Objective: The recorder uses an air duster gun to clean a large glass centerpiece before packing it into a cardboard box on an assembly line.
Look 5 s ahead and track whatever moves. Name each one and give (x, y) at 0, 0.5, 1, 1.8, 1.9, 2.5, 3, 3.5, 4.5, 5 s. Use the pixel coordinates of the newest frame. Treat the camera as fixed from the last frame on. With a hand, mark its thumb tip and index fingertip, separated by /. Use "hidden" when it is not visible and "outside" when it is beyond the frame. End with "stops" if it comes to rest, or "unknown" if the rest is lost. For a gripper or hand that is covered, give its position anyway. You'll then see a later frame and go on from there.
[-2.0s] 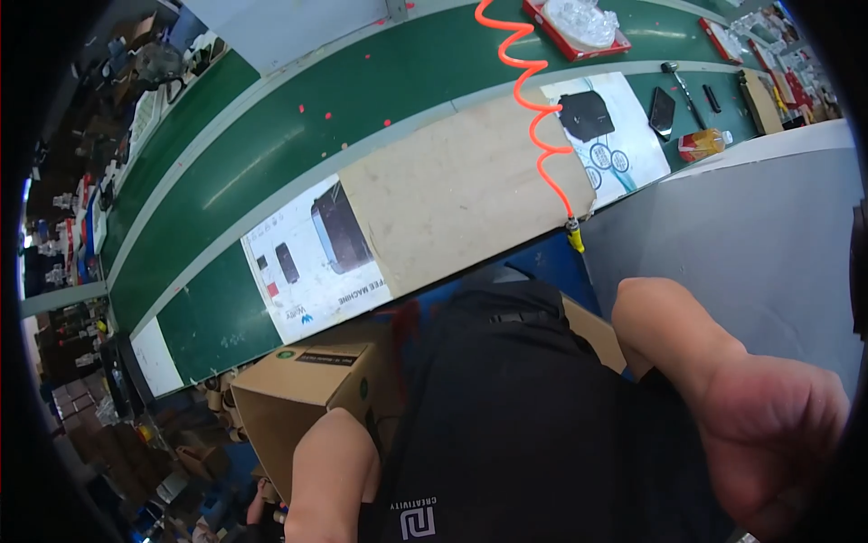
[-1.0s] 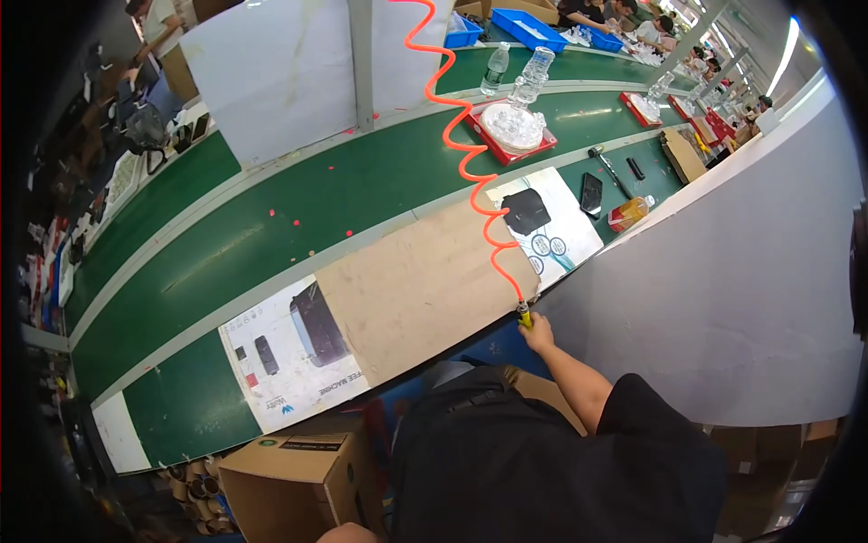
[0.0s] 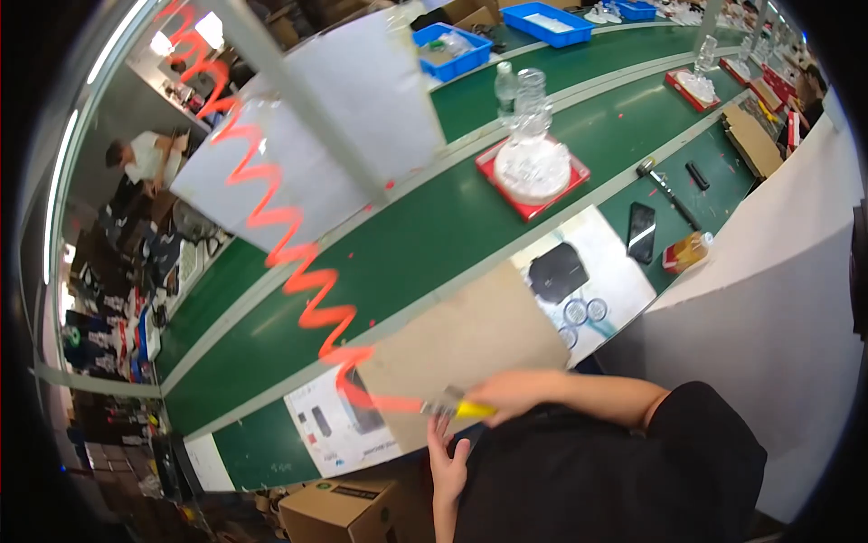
yellow air duster gun with orange coiled hose: (472, 409) (486, 458) (473, 484) (460, 485) (464, 483) (467, 476) (468, 476) (471, 474) (473, 471) (463, 470)
glass centerpiece on red square base: (532, 156) (532, 156) (531, 164) (514, 325) (497, 344) (492, 354) stops
left hand: (462, 438)/(437, 415) (492, 439)/(470, 433) (481, 464)/(464, 460) (468, 471)/(461, 467) (471, 470)/(461, 466) (473, 463)/(464, 459) (475, 461)/(468, 457) (478, 461)/(471, 456) (481, 457)/(476, 454) (469, 456)/(465, 451)
right hand: (489, 425)/(473, 409) (526, 215)/(524, 203) (515, 110)/(514, 84) (481, 257)/(496, 211) (466, 296)/(477, 247) (552, 363)/(559, 341) (554, 351)/(559, 337) (557, 346)/(560, 343) (599, 360)/(600, 363) (632, 382)/(622, 369)

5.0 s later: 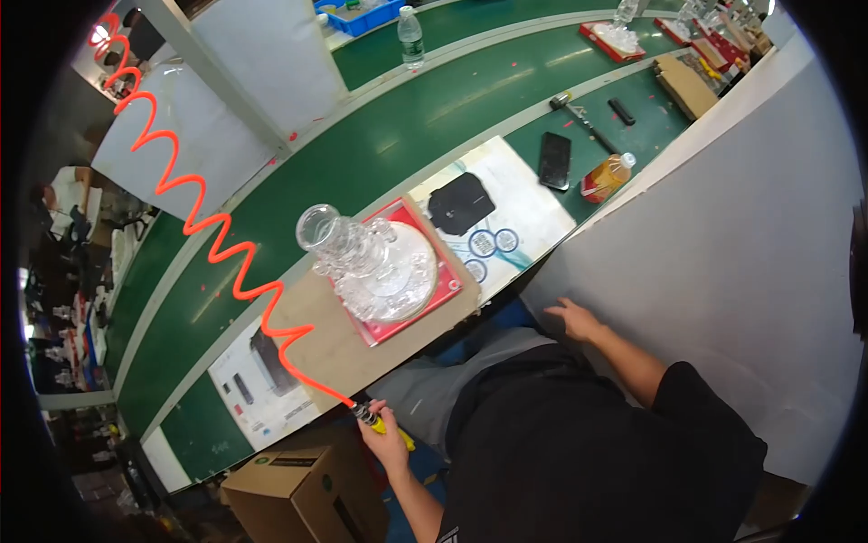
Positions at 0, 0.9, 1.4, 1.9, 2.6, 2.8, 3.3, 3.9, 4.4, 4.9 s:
yellow air duster gun with orange coiled hose: (380, 426) (391, 422) (442, 334) (336, 118) (287, 110) (291, 113) (335, 166) (372, 242) (393, 208) (377, 238)
left hand: (385, 411)/(380, 405) (396, 405)/(388, 400) (429, 340)/(420, 303) (364, 213)/(319, 194) (352, 198)/(305, 189) (331, 182)/(285, 174) (335, 215)/(285, 193) (393, 304)/(365, 294) (398, 306)/(367, 287) (401, 318)/(369, 291)
right hand: (563, 325)/(551, 311) (455, 314)/(456, 319) (397, 334)/(372, 299) outside/(260, 47) (205, 3)/(219, 52) outside/(230, 50) (280, 74)/(282, 116) (356, 190)/(356, 207) (366, 157)/(373, 168) (341, 190)/(355, 201)

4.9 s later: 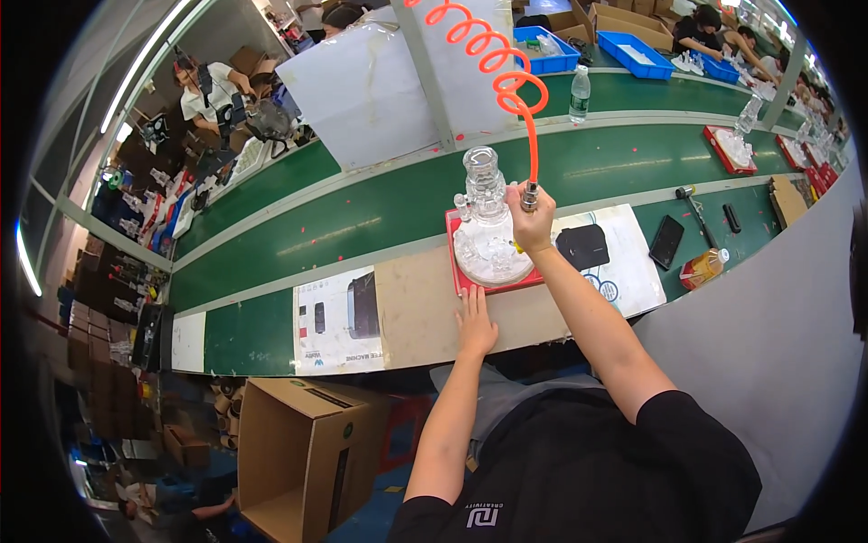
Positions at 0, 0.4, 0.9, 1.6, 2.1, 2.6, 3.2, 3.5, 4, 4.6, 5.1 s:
yellow air duster gun with orange coiled hose: (521, 236) (527, 245) (506, 243) (541, 206) (571, 233) (517, 271) (549, 263) (571, 236) (548, 200) (579, 213) (596, 347)
left hand: (493, 322)/(478, 287) (495, 325)/(479, 287) (495, 324)/(479, 287) (495, 323)/(479, 285) (493, 320)/(485, 288) (497, 327)/(479, 289) (497, 325)/(478, 289) (494, 326)/(476, 289) (491, 331)/(474, 294) (493, 331)/(475, 295) (495, 200)/(452, 161)
right hand: (509, 188)/(514, 201) (521, 199)/(523, 212) (497, 204)/(499, 213) (546, 157)/(542, 172) (577, 187)/(574, 199) (526, 227)/(522, 244) (559, 219)/(556, 237) (586, 193)/(580, 208) (561, 160)/(557, 171) (590, 176)/(586, 185) (584, 351)/(583, 354)

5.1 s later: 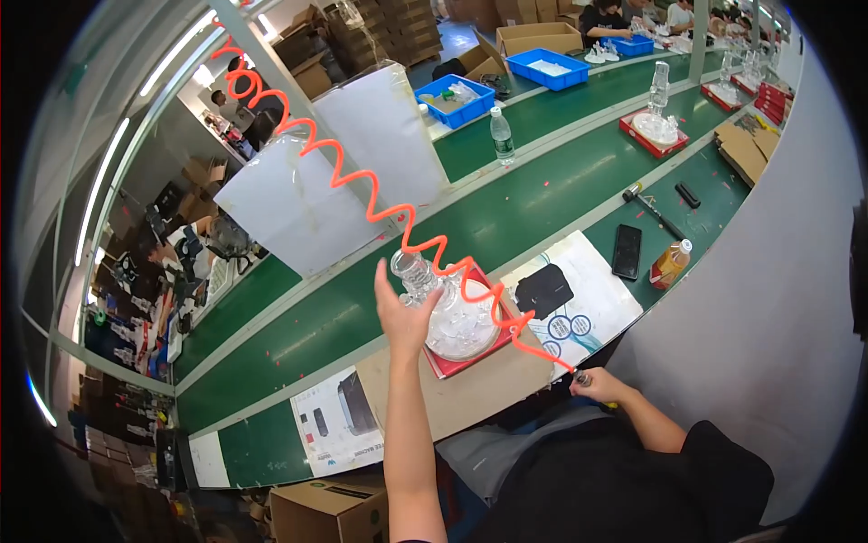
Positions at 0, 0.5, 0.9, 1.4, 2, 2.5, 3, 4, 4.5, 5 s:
yellow air duster gun with orange coiled hose: (583, 381) (585, 374) (567, 394) (561, 390) stops
glass centerpiece on red square base: (454, 315) (446, 363) (420, 414) (426, 416) (259, 508) outside outside outside outside outside
open brown cardboard box: (332, 513) (332, 513) (332, 513) (332, 513) (332, 513) outside (343, 538) outside outside outside
left hand: (434, 287)/(383, 263) (427, 349)/(396, 335) (392, 404)/(358, 395) (396, 412)/(364, 406) outside unknown
right hand: (573, 388)/(574, 390) (579, 381)/(585, 373) (573, 387)/(580, 381) (485, 394)/(486, 392) (499, 397)/(493, 393) (362, 514)/(331, 516) (397, 540)/(399, 536) (353, 518)/(353, 514) (406, 374)/(389, 352) (397, 533)/(369, 531)

